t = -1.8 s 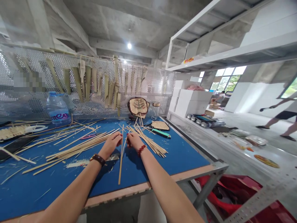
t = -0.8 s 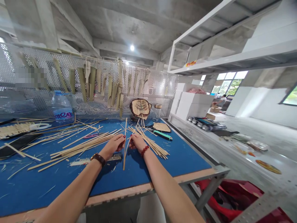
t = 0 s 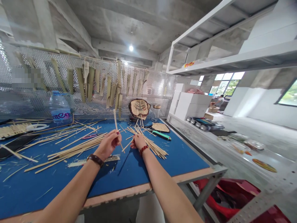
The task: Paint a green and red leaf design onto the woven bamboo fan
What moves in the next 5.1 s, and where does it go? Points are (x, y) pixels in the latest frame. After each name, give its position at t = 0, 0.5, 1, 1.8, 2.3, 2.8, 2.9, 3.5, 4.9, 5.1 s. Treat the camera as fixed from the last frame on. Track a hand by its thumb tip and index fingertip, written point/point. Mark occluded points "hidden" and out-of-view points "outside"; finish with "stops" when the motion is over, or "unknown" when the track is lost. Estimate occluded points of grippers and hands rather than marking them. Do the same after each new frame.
thin bamboo strip: (129, 142) (129, 143) (144, 135) hidden hidden hidden hidden hidden hidden hidden
thin bamboo sliver: (117, 130) (124, 142) hidden hidden hidden hidden hidden hidden hidden hidden
long flat bamboo strip: hidden hidden hidden hidden (126, 162) (131, 168) (131, 167) (129, 173) (125, 173) (125, 172)
left hand: (121, 134)/(118, 138) (125, 140)/(121, 145) (120, 139)/(119, 143) (113, 130)/(115, 131) (133, 144)/(131, 150) (129, 142)/(128, 145) (130, 141)/(128, 144) (126, 142)/(124, 146) stops
right hand: (133, 136)/(132, 138) (133, 133)/(132, 135) (140, 126)/(138, 128) (137, 132)/(135, 133) (131, 135)/(132, 137) (127, 141)/(128, 142) (128, 141)/(129, 142) (125, 143)/(127, 145) (127, 144)/(128, 142) (127, 141)/(128, 141)

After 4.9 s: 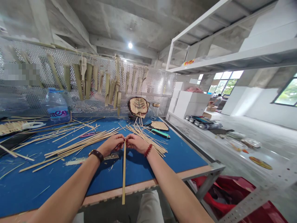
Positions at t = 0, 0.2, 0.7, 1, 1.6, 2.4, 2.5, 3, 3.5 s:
long flat bamboo strip: (124, 172) (124, 170) (124, 168) (124, 167) (126, 162) (123, 155) (122, 154) (123, 148) (132, 142)
right hand: (125, 142)/(127, 140) (126, 140)/(127, 139) (125, 140)/(127, 139) (125, 139)/(127, 138) (123, 142)/(126, 141) (128, 136)/(130, 137) (129, 136)/(131, 136) (125, 137)/(127, 139) (133, 131)/(135, 131)

